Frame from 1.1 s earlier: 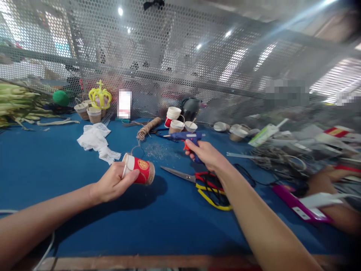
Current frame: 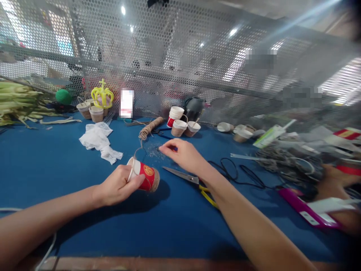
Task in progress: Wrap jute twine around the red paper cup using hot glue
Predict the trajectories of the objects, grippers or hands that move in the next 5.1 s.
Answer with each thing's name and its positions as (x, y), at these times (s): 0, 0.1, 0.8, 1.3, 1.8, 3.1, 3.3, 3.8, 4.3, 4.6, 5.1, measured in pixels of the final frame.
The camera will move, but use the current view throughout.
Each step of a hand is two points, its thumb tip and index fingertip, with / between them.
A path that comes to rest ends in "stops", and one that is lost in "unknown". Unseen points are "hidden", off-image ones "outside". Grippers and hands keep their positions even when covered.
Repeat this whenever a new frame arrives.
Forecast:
red paper cup: (144, 176) (146, 181) (145, 178) (146, 183) (145, 182) (138, 167) stops
jute twine strand: (137, 150) (137, 150) (162, 162) (159, 165) (157, 165) (143, 149) stops
left hand: (142, 175)/(136, 190) (143, 177)/(140, 191) (148, 175)/(145, 186) (147, 180)/(138, 194) (146, 183)/(139, 197) (141, 162)/(148, 165) (141, 162)/(148, 166) (140, 161)/(147, 165) (140, 160)/(147, 164) (140, 162)/(147, 165) (142, 167)/(149, 170)
right hand: (161, 150)/(164, 152) (143, 161)/(147, 164) (161, 149)/(162, 147) (157, 153)/(156, 153) (155, 158)/(154, 157) (150, 169)/(153, 169) (150, 170)/(153, 170) (149, 169)/(151, 170) (148, 171)/(151, 170) (149, 170)/(153, 170) (151, 167)/(154, 170)

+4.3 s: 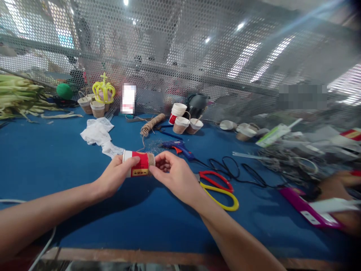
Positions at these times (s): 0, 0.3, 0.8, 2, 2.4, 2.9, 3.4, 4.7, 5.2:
red paper cup: (139, 163) (140, 163) (140, 162) (140, 163) (140, 163) (144, 161) (144, 168) (143, 173) (141, 165)
blue hot glue gun: (179, 148) (179, 148) (179, 148) (179, 148) (179, 148) (179, 148) (179, 148) (180, 147) (188, 137)
jute twine strand: (144, 145) (144, 145) (144, 144) (144, 145) (144, 145) (145, 143) (143, 149) (133, 144) (133, 144)
left hand: (142, 156)/(149, 160) (142, 158)/(148, 161) (144, 163)/(151, 166) (143, 158)/(150, 161) (142, 157)/(150, 159) (144, 159)/(147, 164) (150, 170)/(147, 174) (146, 162)/(143, 173) (142, 155)/(142, 167)
right hand: (150, 167)/(153, 166) (151, 166)/(155, 166) (153, 163)/(156, 166) (151, 166)/(153, 164) (150, 169)/(152, 164) (156, 165)/(162, 166) (158, 154)/(149, 159) (181, 144)/(183, 146) (183, 148)/(185, 146)

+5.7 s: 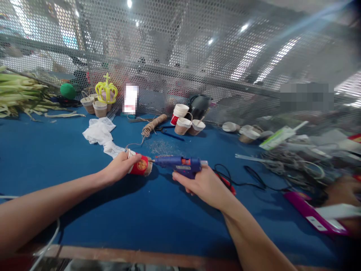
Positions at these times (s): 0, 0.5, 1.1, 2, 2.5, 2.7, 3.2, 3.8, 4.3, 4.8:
left hand: (143, 156)/(143, 167) (143, 156)/(144, 165) (142, 155)/(143, 165) (144, 158)/(139, 172) (143, 159)/(135, 171) (143, 159)/(137, 172) (143, 159)/(137, 172) (143, 160)/(134, 173) (143, 159)/(137, 173) (143, 158)/(139, 172)

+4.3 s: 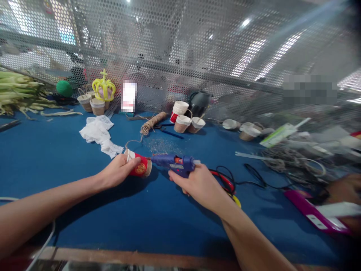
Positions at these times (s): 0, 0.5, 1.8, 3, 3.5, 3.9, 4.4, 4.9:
red paper cup: (139, 165) (138, 165) (139, 164) hidden (141, 163) (143, 168) (146, 176) (144, 174)
blue hot glue gun: (177, 163) (178, 167) (179, 168) (185, 163) (185, 138) (179, 145) stops
jute twine strand: (133, 141) (133, 141) (133, 141) (133, 141) (133, 141) (133, 141) (139, 143) (160, 160)
right hand: (170, 172)/(177, 182) (171, 176)/(179, 185) (172, 177)/(177, 185) (175, 171)/(180, 182) (183, 139)/(187, 148) (165, 141)/(170, 147) (134, 157)/(132, 162) (164, 149)/(160, 147)

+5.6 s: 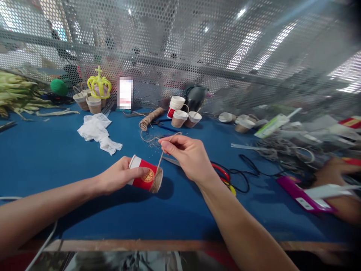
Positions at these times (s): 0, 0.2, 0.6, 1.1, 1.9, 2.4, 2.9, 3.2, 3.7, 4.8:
red paper cup: (146, 175) (146, 175) (146, 173) (145, 173) (143, 171) (137, 156) (136, 157) (137, 157) (140, 157) (145, 172)
jute twine strand: (161, 156) (161, 156) (159, 156) (157, 157) (151, 147) (149, 143) (143, 139) (143, 139) (145, 138) (141, 143)
left hand: (151, 170)/(141, 180) (151, 172)/(142, 182) (151, 174)/(147, 184) (148, 176)/(141, 186) (147, 166)/(144, 171) (134, 145)/(140, 147) (134, 146)/(140, 148) (135, 146)/(141, 149) (142, 148)/(147, 153) (147, 163)/(135, 178)
right hand: (161, 143)/(159, 143) (158, 145)/(158, 147) (156, 148)/(155, 149) (153, 151)/(152, 153) (148, 154)/(147, 157) (157, 148)/(156, 149) (151, 159)/(151, 158) (150, 159)/(151, 158) (157, 165)/(161, 166) (161, 154)/(147, 155)

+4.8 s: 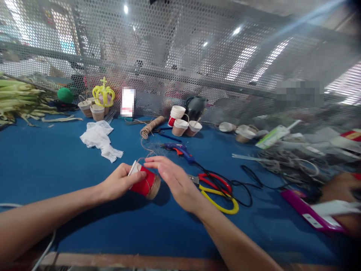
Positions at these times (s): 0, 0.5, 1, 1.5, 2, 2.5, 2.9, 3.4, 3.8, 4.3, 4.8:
red paper cup: (144, 181) (143, 175) (139, 171) stops
blue hot glue gun: (180, 151) (180, 142) (183, 155) (180, 170) (179, 171) (179, 172) (178, 175) (178, 174) (179, 174) (183, 172) (184, 170)
left hand: (147, 172)/(135, 187) (145, 169)/(138, 183) (142, 164)/(130, 175) (142, 163)/(131, 174) (142, 163)/(133, 175) (141, 162)/(135, 174) (141, 162)/(136, 174) (142, 163)/(136, 175) (143, 163)/(139, 177) (141, 165)/(136, 180) (142, 168)/(135, 182)
right hand: (162, 163)/(148, 164) (182, 152)/(185, 148) (175, 167)/(171, 166) (173, 179)/(180, 188) (173, 181)/(179, 190) (173, 180)/(181, 190) (173, 184)/(184, 195) (175, 182)/(188, 190) (177, 182)/(181, 191) (177, 180)/(184, 192) (176, 179)/(184, 192)

